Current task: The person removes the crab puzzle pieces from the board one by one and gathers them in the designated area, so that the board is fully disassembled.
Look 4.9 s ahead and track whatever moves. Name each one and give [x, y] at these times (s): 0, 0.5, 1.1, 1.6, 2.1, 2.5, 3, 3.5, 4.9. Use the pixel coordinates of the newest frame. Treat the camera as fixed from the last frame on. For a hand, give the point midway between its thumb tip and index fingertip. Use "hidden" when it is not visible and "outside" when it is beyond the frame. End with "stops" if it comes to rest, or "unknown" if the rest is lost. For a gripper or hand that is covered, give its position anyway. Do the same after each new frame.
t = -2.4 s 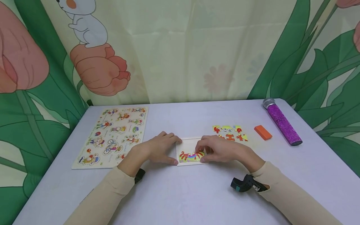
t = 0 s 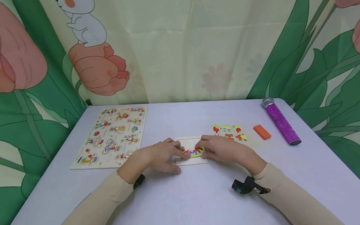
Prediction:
yellow puzzle piece with red crab legs: [201, 151] [201, 151] [201, 150] [202, 151] [202, 152] [203, 150] [205, 152] [202, 150] [208, 143]
right hand: [200, 155] [202, 155] [202, 153] [201, 156] [203, 156] [204, 153] [204, 157] [204, 154] [206, 148]

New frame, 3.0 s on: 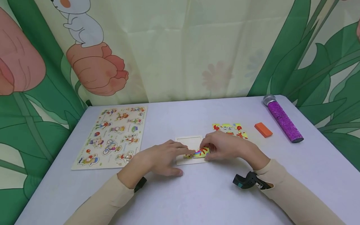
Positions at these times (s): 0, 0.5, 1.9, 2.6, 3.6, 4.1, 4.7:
yellow puzzle piece with red crab legs: [205, 151] [203, 150] [208, 143] [209, 145] [219, 141] [221, 144] [222, 146]
right hand: [204, 156] [204, 153] [206, 147] [208, 148] [219, 143] [223, 147] [223, 150]

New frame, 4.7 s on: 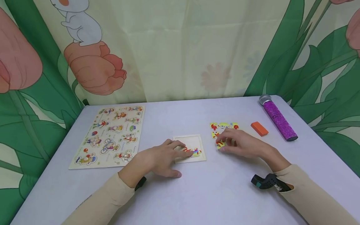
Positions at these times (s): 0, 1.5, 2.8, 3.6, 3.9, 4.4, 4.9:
puzzle piece with rainbow crab belly: [196, 152] [196, 152] [192, 147] [202, 137] [210, 136] [217, 137] [225, 138]
left hand: [189, 165] [181, 165] stops
right hand: [221, 148] [203, 149] [193, 148] [204, 139] [211, 138] [218, 140] [226, 141]

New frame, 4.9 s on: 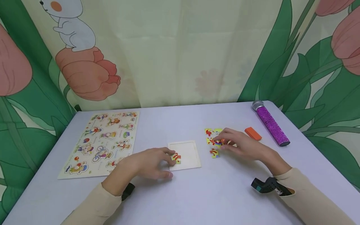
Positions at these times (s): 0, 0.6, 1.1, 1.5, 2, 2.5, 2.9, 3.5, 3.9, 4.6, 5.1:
puzzle piece with rainbow crab belly: [219, 143] [224, 150] [226, 151] [226, 151] hidden hidden hidden hidden hidden [228, 151] [228, 151]
left hand: [175, 172] [174, 169] [176, 160] [173, 157] stops
right hand: [221, 146] [226, 151] [228, 154] [227, 154] [217, 150] [205, 151] [197, 153] [186, 156] [180, 161] [178, 162] [181, 159]

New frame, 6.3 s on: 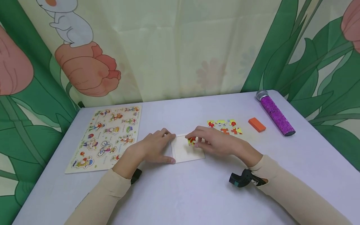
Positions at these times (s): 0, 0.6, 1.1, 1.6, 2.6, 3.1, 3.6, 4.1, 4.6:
yellow puzzle piece with red crab legs: [219, 145] [219, 145] [219, 145] [219, 145] [219, 145] [219, 145] [219, 145] [219, 145] [227, 141]
puzzle piece with rainbow crab belly: hidden hidden hidden hidden hidden [234, 142] [242, 140] hidden hidden
yellow puzzle piece with red crab legs: [192, 141] [206, 133] [208, 136] [209, 144] stops
right hand: [193, 143] [206, 137] [209, 139] [211, 146] [213, 149] [226, 148] [235, 145] [227, 145] [220, 147]

